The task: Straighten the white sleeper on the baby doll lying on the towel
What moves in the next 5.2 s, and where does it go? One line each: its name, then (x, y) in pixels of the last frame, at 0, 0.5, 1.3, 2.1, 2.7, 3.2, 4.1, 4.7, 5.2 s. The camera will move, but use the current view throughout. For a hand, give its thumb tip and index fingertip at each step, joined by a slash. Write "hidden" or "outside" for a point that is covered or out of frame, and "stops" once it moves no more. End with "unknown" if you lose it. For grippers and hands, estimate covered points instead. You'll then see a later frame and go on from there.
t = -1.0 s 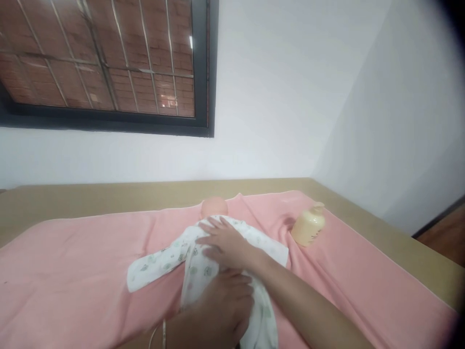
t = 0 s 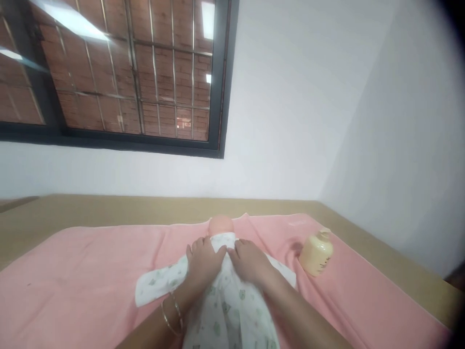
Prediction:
baby doll in white patterned sleeper: (227, 281) (225, 285) (226, 286) (227, 289) stops

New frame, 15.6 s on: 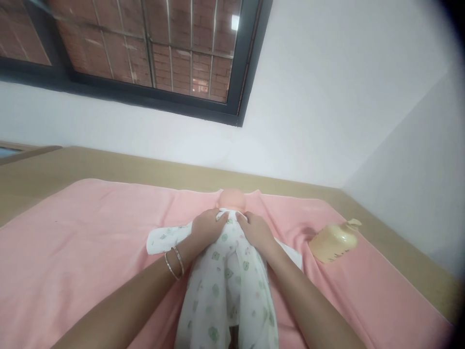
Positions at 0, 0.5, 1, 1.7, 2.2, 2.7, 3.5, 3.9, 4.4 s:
right hand: (239, 213)/(242, 222) (239, 213)/(242, 223) (237, 223)/(241, 227) (240, 214)/(240, 226) (237, 216)/(240, 226) (233, 218)/(239, 223) (238, 216)/(239, 227) (242, 215)/(243, 229) (238, 214)/(240, 226)

